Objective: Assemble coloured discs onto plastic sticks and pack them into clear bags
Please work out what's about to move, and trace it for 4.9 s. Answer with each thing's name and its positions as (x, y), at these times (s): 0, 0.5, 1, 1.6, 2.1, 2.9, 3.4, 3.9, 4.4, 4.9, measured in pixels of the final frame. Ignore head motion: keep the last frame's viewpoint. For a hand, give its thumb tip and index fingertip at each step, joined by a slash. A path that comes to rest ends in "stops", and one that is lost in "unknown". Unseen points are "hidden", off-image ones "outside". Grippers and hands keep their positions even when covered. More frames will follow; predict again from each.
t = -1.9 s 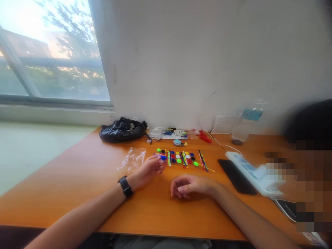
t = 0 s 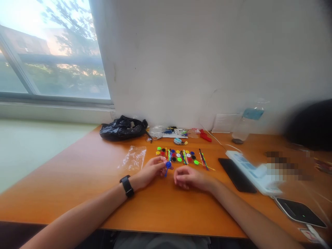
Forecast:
blue disc on a blue stick: (169, 165) (170, 173) (170, 173) (169, 171) (169, 172) (168, 173) (169, 173) (169, 173) hidden hidden
left hand: (170, 162)/(169, 164) (173, 168)/(170, 169) (169, 176)/(172, 174) (172, 175)/(173, 174) (171, 174)/(168, 176) (168, 167)/(167, 163) (167, 164)/(169, 167) (169, 168)/(168, 173) (172, 169)/(171, 173) (172, 170)/(170, 174)
right hand: (176, 179)/(177, 182) (173, 168)/(174, 166) (172, 169)/(174, 170) (172, 173)/(173, 173) (173, 174)/(173, 174) (172, 170)/(173, 171) (173, 171)/(173, 171) (172, 172)/(173, 173) stops

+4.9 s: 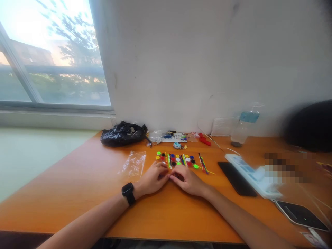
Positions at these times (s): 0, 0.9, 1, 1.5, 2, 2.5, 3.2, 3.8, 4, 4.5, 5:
left hand: (171, 175)/(170, 179) (168, 171)/(167, 178) (167, 171)/(166, 178) (167, 172)/(167, 179) (167, 172)/(165, 179) (168, 174)/(169, 178) (157, 167)/(163, 168) (162, 172)/(163, 175) (161, 172)/(162, 174) (160, 164)/(161, 165) (164, 165)/(166, 163)

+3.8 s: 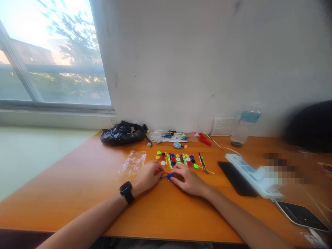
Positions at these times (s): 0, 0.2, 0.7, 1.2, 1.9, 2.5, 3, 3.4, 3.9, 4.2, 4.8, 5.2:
left hand: (162, 172)/(163, 174) (161, 171)/(162, 174) (160, 163)/(161, 165) (164, 165)/(166, 163) (165, 167)/(168, 166) (166, 166)/(164, 165) (165, 165)/(159, 166) (166, 165)/(160, 166) (169, 172)/(169, 162) (169, 173)/(170, 164) (165, 167)/(167, 165) (158, 163)/(164, 161)
right hand: (172, 178)/(170, 178) (173, 177)/(171, 177) (172, 176)/(175, 179) (175, 176)/(175, 176) (173, 171)/(172, 167) (175, 168)/(174, 170) (175, 168)/(175, 168) (178, 166)/(175, 166) (180, 164)/(177, 164) stops

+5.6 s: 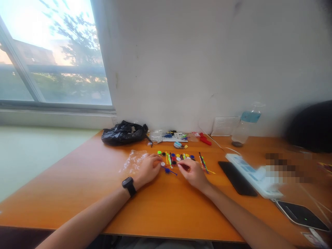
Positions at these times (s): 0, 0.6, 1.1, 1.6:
left hand: (159, 163)/(164, 162) (155, 157)/(157, 156) (154, 158)/(157, 156) (156, 159)/(159, 160)

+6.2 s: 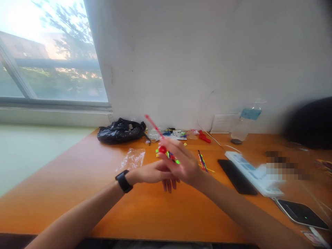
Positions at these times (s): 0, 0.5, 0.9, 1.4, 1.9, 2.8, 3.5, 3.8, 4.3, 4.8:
red disc: (162, 149) (170, 166) (167, 167) (156, 155) hidden hidden hidden hidden (166, 169) (167, 167)
red plastic stick: (155, 127) (166, 147) (165, 151) (176, 159) (171, 166) (170, 167) (169, 166) (169, 167) (165, 175) (167, 172)
left hand: (198, 178)/(201, 176) (170, 170)/(169, 163) (167, 165)/(166, 160) (164, 162)/(159, 156) (168, 170)/(169, 169) (168, 170)/(168, 169) (166, 168)/(169, 165) (167, 169)/(168, 168) (169, 170)/(171, 166) (167, 167)/(167, 166)
right hand: (161, 159)/(157, 143) (170, 169)/(170, 155) (170, 170)/(166, 157) (183, 158)/(179, 158) (174, 162)/(172, 167) (173, 163)/(171, 166) (172, 166)/(170, 168) (172, 167)/(170, 169) (174, 164)/(173, 166) (173, 164)/(169, 153)

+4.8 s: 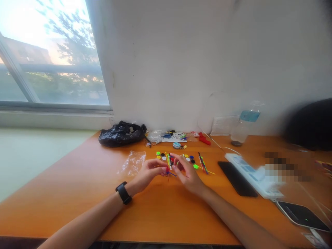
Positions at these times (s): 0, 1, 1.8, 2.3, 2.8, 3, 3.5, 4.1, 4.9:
red plastic stick: (168, 174) (169, 168) (171, 173) (171, 173) (173, 172) (166, 171) (167, 169) (169, 166) (164, 169)
right hand: (174, 166)/(170, 155) (174, 164)/(176, 178) (176, 164)/(171, 160) (180, 162)/(182, 179) (184, 158)/(181, 170) (173, 165)/(172, 167) (173, 168)/(172, 163) (168, 173)/(168, 167) (179, 162)/(185, 177)

